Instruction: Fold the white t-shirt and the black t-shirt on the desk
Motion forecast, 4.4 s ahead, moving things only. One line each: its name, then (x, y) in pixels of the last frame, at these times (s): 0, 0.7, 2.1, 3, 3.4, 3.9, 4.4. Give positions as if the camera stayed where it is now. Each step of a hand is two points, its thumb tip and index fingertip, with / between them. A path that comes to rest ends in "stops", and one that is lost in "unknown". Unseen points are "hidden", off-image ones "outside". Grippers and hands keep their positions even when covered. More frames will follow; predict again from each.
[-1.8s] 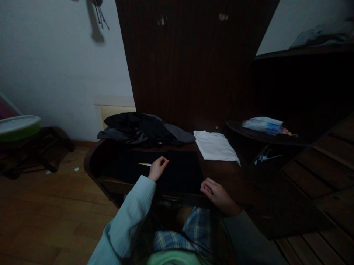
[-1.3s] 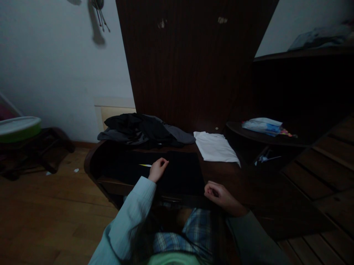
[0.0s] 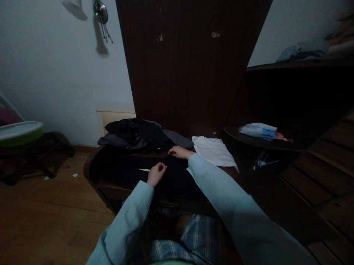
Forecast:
black t-shirt with white LIFE print: (164, 177) (165, 177) (164, 177) (167, 174) (170, 172) (173, 171) (173, 170)
left hand: (166, 167)/(165, 169) (166, 167)/(165, 169) (165, 168)/(164, 169) (171, 167)/(170, 167) (176, 166)/(176, 166) (143, 169)/(143, 163) (128, 179)/(136, 173)
right hand: (174, 155)/(168, 156) (170, 155)/(168, 156) (194, 171)/(195, 173) (196, 164)/(195, 153) (200, 161)/(196, 154) (208, 166)/(207, 158) (174, 177)/(170, 169)

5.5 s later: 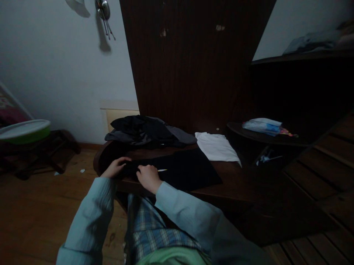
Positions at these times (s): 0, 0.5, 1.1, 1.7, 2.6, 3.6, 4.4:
black t-shirt with white LIFE print: (173, 170) (182, 159) (194, 171) (188, 174) (182, 168) stops
left hand: (128, 164)/(131, 162) (176, 129)/(176, 128) (187, 153)/(182, 154) (172, 160)/(171, 161) (166, 170)/(164, 173) (166, 169)/(163, 175) (164, 167)/(163, 174)
right hand: (138, 172)/(138, 173) (193, 152)/(192, 153) (216, 166)/(217, 165) (211, 165)/(217, 161) (197, 175)/(202, 180) (202, 177)/(202, 181) (202, 169)/(203, 176)

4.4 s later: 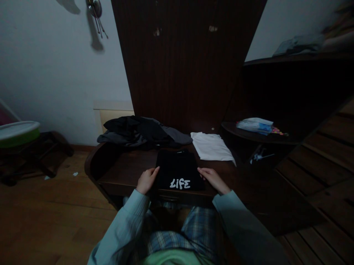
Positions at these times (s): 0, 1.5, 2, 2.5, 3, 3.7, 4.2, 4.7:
left hand: (159, 169)/(159, 176) (165, 158)/(161, 159) (161, 151)/(159, 153) (163, 150)/(163, 149) (160, 154)/(161, 149) (160, 158)/(162, 153) (159, 159)/(161, 157) (160, 164)/(161, 158)
right hand: (197, 170)/(198, 177) (189, 160)/(194, 161) (191, 152)/(192, 151) (192, 152)/(190, 148) (198, 154)/(196, 154) (196, 158)/(197, 154) (194, 160)/(196, 156) (197, 168)/(201, 167)

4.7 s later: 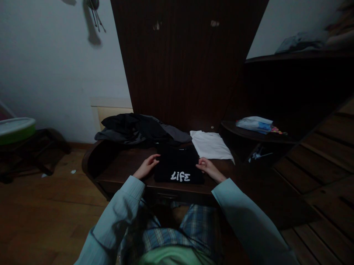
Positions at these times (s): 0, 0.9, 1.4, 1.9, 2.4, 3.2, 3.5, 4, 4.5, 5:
left hand: (159, 162)/(160, 156) (158, 165)/(158, 156) (156, 163)/(156, 158) (158, 173)/(157, 159) (157, 168)/(158, 164) (160, 154)/(156, 146) (158, 154)/(162, 146) (158, 150)/(160, 147) (159, 152)/(160, 146) (167, 157)/(166, 150)
right hand: (196, 166)/(200, 165) (198, 171)/(204, 170) (199, 168)/(205, 168) (201, 177)/(206, 173) (200, 173)/(204, 172) (194, 153)/(194, 151) (191, 151)/(189, 149) (198, 152)/(193, 151) (194, 152)/(194, 148) (182, 157)/(185, 147)

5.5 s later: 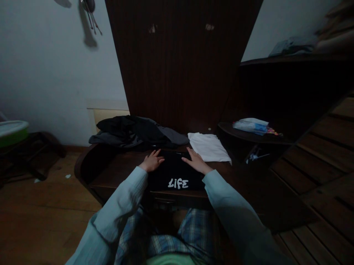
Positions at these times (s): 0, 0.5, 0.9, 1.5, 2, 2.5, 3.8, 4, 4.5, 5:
black t-shirt with white LIFE print: (175, 171) (175, 171) (175, 171) (175, 171) (175, 170) (175, 170) (175, 171) (176, 172) (177, 171) (179, 164)
left hand: (165, 160)/(165, 158) (174, 174)/(175, 166) (172, 174)/(174, 166) (149, 169)/(147, 163) (154, 173)/(151, 171) (151, 188)/(150, 185) (161, 168)/(154, 158) (162, 172)/(161, 160) (161, 173)/(162, 161) (163, 168)/(167, 153)
right hand: (181, 159)/(185, 148) (175, 177)/(174, 166) (175, 176)/(181, 164) (196, 167)/(198, 162) (197, 170)/(200, 166) (201, 186)/(203, 186) (198, 166)/(197, 164) (192, 168)/(192, 161) (191, 170)/(192, 159) (190, 161)/(186, 151)

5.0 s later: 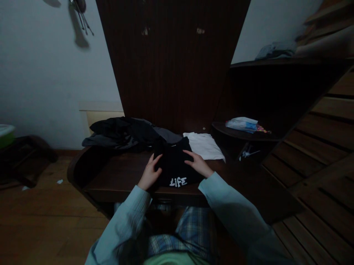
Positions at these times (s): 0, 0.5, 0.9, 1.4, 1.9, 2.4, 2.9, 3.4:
black t-shirt with white LIFE print: (175, 164) (203, 141) (213, 137) (209, 144) (207, 144) stops
left hand: (159, 169)/(163, 154) (186, 155)/(191, 141) (195, 149)/(200, 134) (195, 154)/(201, 138) (198, 150)/(197, 140) (195, 149)/(195, 147) (199, 157)/(196, 147) (197, 157)/(196, 148)
right hand: (185, 161)/(182, 151) (213, 143)/(213, 132) (224, 138)/(225, 127) (219, 145)/(215, 136) (217, 147)/(213, 138) (216, 146)/(215, 142) (206, 144)/(206, 139) (201, 145)/(199, 145)

